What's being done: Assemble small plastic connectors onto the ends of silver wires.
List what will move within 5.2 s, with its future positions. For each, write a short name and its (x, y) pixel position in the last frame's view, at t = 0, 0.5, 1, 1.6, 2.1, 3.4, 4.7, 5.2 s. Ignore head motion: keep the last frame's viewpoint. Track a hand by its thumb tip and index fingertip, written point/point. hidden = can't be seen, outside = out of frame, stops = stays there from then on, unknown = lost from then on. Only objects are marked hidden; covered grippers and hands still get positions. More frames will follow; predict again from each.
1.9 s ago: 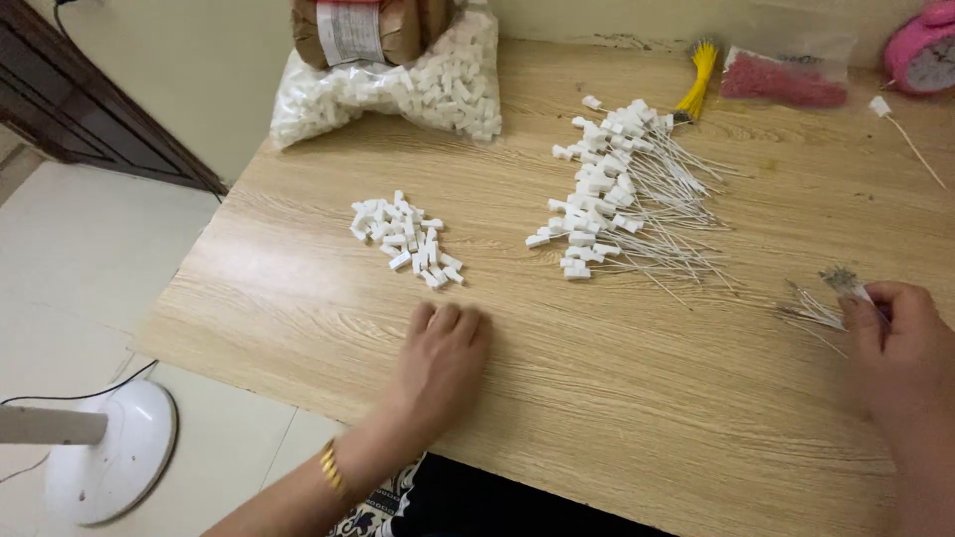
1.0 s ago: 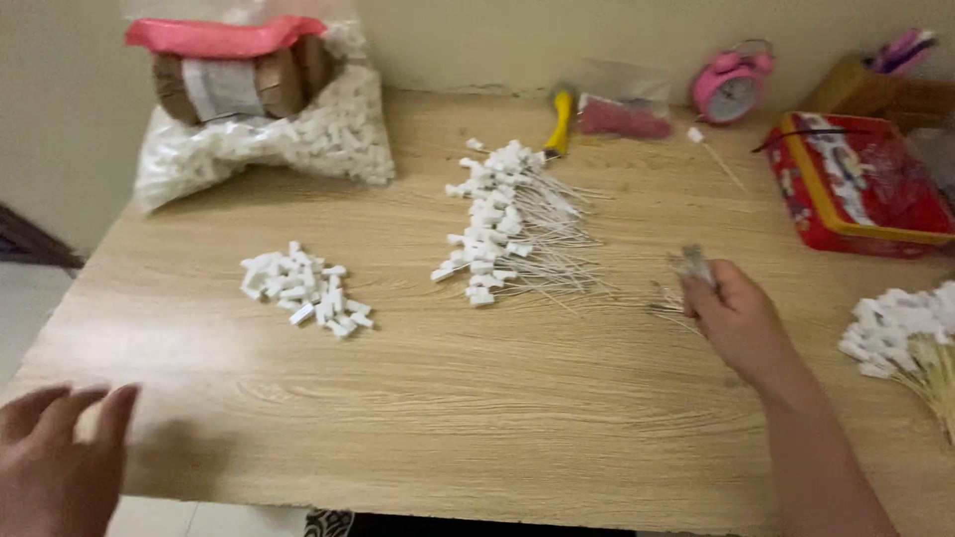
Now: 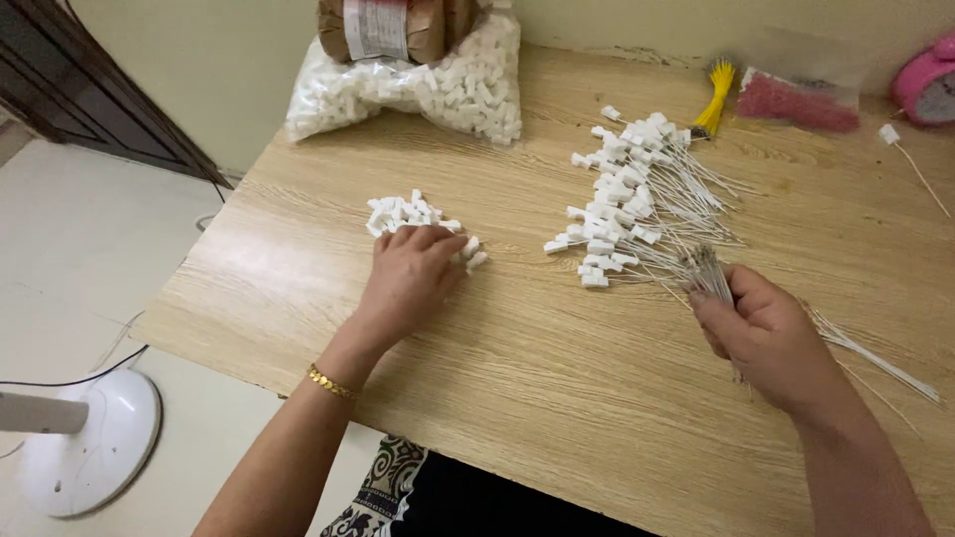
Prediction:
bundle of silver wires: (712, 279) (669, 226) (626, 227) (619, 238) (636, 242) (676, 235) (643, 240) (637, 253)
white plastic connector: hidden hidden (526, 209) (570, 227) (588, 231) (588, 248) hidden hidden
white plastic connector: hidden hidden hidden (440, 225) (440, 225) (440, 225) (573, 194) (589, 199)
left hand: (462, 265)/(465, 241) (489, 263)/(493, 241) (526, 219)/(530, 197) (560, 225)/(568, 209) (584, 233)/(581, 218) (593, 257)/(587, 245) (566, 226)/(573, 231) (567, 231)/(574, 241)
right hand: (699, 300)/(694, 309) (638, 251)/(643, 248) (600, 242)/(601, 245) (596, 251)/(604, 252) (613, 259)/(620, 260) (663, 249)/(640, 267) (617, 259)/(618, 254) (616, 264)/(617, 266)

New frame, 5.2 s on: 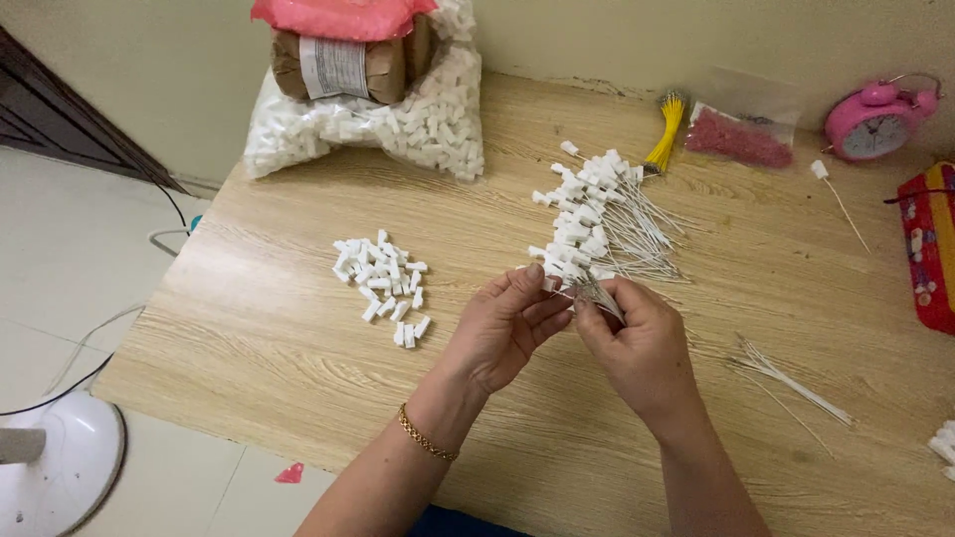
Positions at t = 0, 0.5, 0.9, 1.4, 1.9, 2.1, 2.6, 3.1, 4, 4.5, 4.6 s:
bundle of silver wires: (600, 297) (596, 299) (590, 303) (592, 302) (583, 303) (596, 290) (697, 261) (625, 290) (588, 319) stops
white plastic connector: (421, 327) (421, 327) (421, 327) (421, 327) (421, 327) (421, 327) (416, 319) (412, 312) (529, 326) (534, 318) (537, 321)
left hand: (532, 270)/(539, 278) (532, 270)/(535, 280) (542, 274)/(541, 282) (549, 278)/(542, 284) (558, 282)/(549, 291) (568, 280)/(560, 281) (465, 307)/(450, 290) (423, 333)/(411, 307) (530, 348)/(518, 323) (527, 324)/(535, 304) (528, 328)/(536, 307)
right hand: (579, 307)/(581, 309) (578, 311)/(577, 306) (578, 319)/(581, 311) (574, 315)/(582, 310) (579, 312)/(574, 312) (592, 304)/(588, 305) (685, 268)/(685, 274) (591, 310)/(600, 302) (564, 335)/(563, 325) (570, 340)/(578, 335) (568, 343)/(573, 334)

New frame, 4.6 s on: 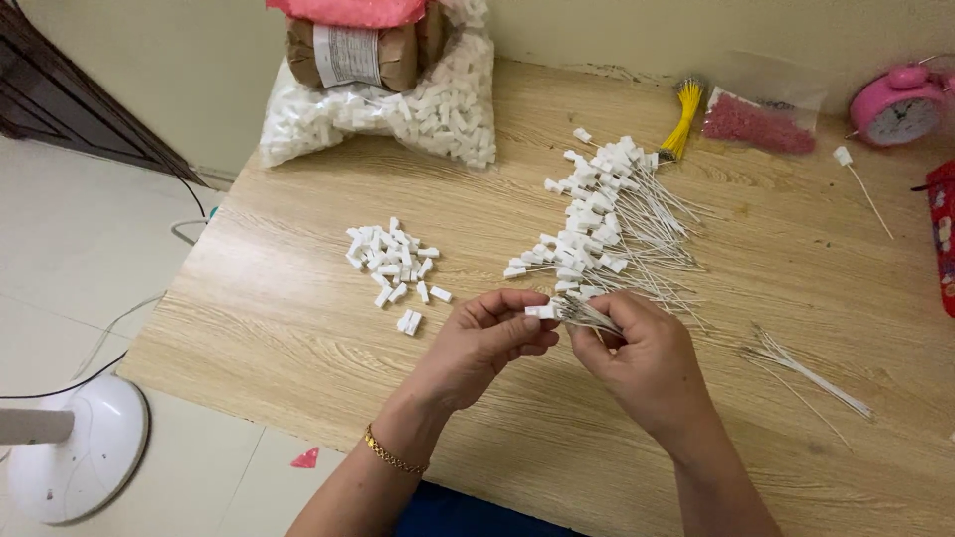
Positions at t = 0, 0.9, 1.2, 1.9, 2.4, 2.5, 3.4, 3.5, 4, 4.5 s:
bundle of silver wires: (592, 315) (585, 317) (605, 284) (611, 281) (596, 298) (607, 289) (595, 301) (600, 299) (597, 304) (606, 308)
white plastic connector: (540, 312) (546, 311) (556, 299) (532, 286) stops
white plastic connector: (440, 294) (440, 294) (440, 294) (494, 304) (545, 313) (566, 317) (558, 304) (558, 303) (558, 307) (548, 301)
left hand: (533, 320)/(542, 298) (546, 321)/(545, 301) (559, 309)/(558, 291) (453, 295)/(451, 289) (561, 302)/(567, 298) (558, 300)/(562, 301) (540, 289)/(548, 278) (540, 289)/(547, 276) (539, 291)/(546, 279) (528, 286)/(534, 273)
right hand: (573, 334)/(578, 326) (573, 334)/(574, 323) (597, 299)/(593, 329) (590, 303)/(591, 301) (585, 320)/(584, 321) (590, 311)/(586, 314) (582, 323)/(580, 326) (586, 323)/(585, 320) (590, 326)/(580, 324) (597, 328)/(594, 320)

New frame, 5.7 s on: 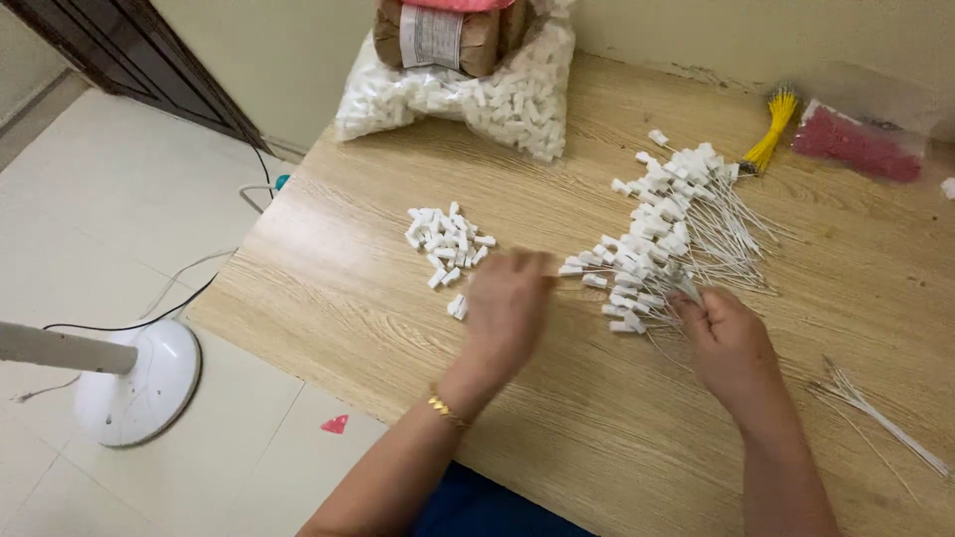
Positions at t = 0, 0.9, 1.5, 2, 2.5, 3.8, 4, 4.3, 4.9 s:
bundle of silver wires: (685, 288) (661, 301) (674, 307) (678, 306) (667, 309) (691, 287) (691, 287) (694, 288) (684, 294)
left hand: (551, 270)/(541, 261) (640, 302)/(638, 303) (609, 278)/(606, 274) (608, 283)/(618, 262) (624, 297)/(634, 276) (480, 307)/(464, 273) (470, 308)/(461, 288) (475, 318)/(474, 301) (498, 309)/(498, 298)
right hand: (677, 303)/(682, 331) (654, 318)/(652, 328) (659, 323)/(653, 319) (655, 320)/(658, 323) (654, 324)/(658, 326) (676, 308)/(668, 311) (673, 309)/(666, 307) (679, 304)/(677, 313) (674, 314)/(674, 318)

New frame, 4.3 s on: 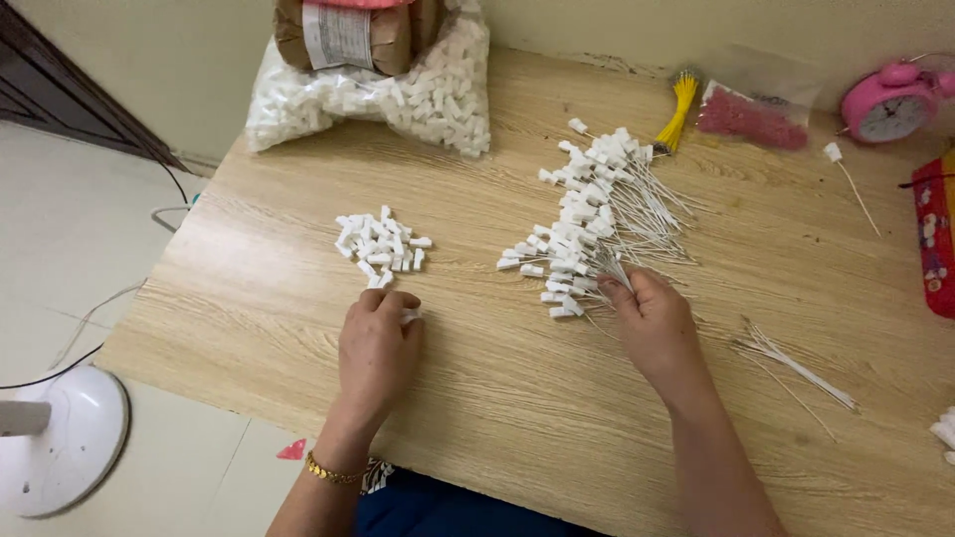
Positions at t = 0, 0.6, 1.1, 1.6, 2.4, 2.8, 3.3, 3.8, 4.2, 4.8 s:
bundle of silver wires: (616, 272) (606, 278) (607, 288) (600, 295) (608, 296) (605, 302) (594, 303) (588, 308) (593, 300) (623, 288)
white plastic connector: (412, 315) hidden hidden hidden (553, 302) (548, 302) (560, 305) (559, 304) (572, 307) (537, 320)
white plastic connector: hidden hidden (449, 308) (426, 316) (426, 316) (426, 316) (426, 316) (426, 316) (426, 316) (481, 300)
left hand: (416, 325)/(413, 307) (438, 313)/(437, 301) (447, 318)/(453, 304) (536, 307)/(552, 294) (539, 296)/(551, 285) (546, 309)/(550, 286) (549, 307)/(553, 287) (553, 304)/(552, 285) (562, 307)/(568, 292) (448, 326)/(421, 310)
right hand: (604, 289)/(604, 296) (599, 298)/(600, 302) (586, 307)/(590, 300) (583, 313)/(579, 317) (582, 319)/(582, 315) (582, 320)/(583, 310) (581, 322)/(582, 313) (582, 323)/(581, 316) (587, 316)/(583, 321) (616, 297)/(612, 298)

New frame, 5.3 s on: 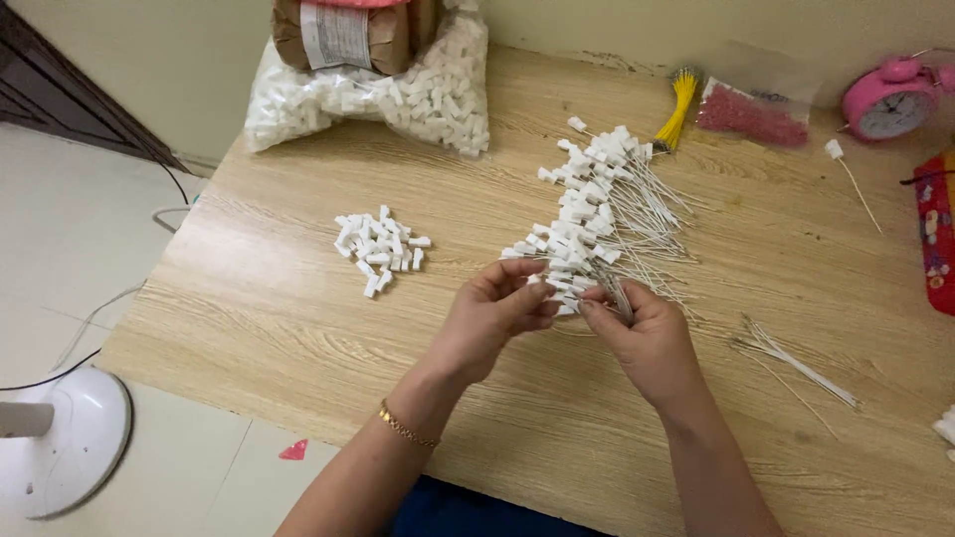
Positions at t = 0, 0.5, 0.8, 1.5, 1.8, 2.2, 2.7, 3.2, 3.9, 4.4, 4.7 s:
bundle of silver wires: (615, 294) (601, 298) (599, 300) (589, 300) (585, 303) (605, 300) (591, 305) (582, 307) (644, 271) (627, 288) (627, 298)
white plastic connector: (536, 280) (567, 299) hidden hidden hidden (561, 293) hidden hidden (552, 373) stops
white plastic connector: (421, 242) (421, 242) (421, 242) (421, 242) (421, 242) (421, 242) (421, 242) (421, 242) (476, 257) (523, 270) (555, 278)
left hand: (539, 286)/(538, 266) (551, 283)/(548, 289) (553, 280)/(544, 291) (555, 288)/(551, 290) (555, 283)/(544, 285) (554, 281)/(543, 289) (550, 281)/(541, 290) (554, 287)/(541, 295) (445, 251)/(424, 223) (487, 250)/(483, 238) (541, 277)/(548, 261)
right hand: (585, 315)/(589, 301) (583, 316)/(589, 310) (587, 311)/(585, 305) (584, 323)/(581, 306) (578, 323)/(580, 313) (582, 315)/(581, 312) (571, 320)/(575, 311) (577, 321)/(574, 311) (632, 277)/(614, 285) (588, 310)/(592, 302) (584, 311)/(589, 299)

